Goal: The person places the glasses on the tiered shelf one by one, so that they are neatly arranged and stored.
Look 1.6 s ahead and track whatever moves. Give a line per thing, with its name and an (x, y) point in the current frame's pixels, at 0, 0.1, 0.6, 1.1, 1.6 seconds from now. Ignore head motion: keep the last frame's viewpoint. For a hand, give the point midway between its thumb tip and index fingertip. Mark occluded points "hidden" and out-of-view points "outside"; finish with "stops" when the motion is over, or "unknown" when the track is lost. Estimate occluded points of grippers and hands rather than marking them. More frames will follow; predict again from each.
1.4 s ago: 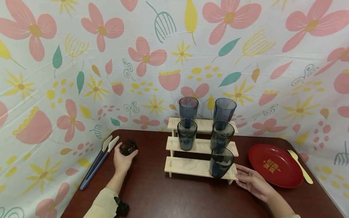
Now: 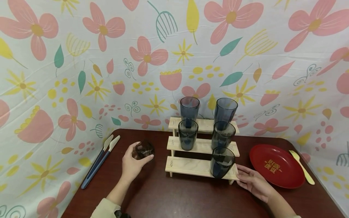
small dark smoky glass: (143, 151) (147, 152) (170, 157) (184, 161) (187, 162)
left hand: (152, 149) (156, 151) (178, 157) (193, 160) (196, 161)

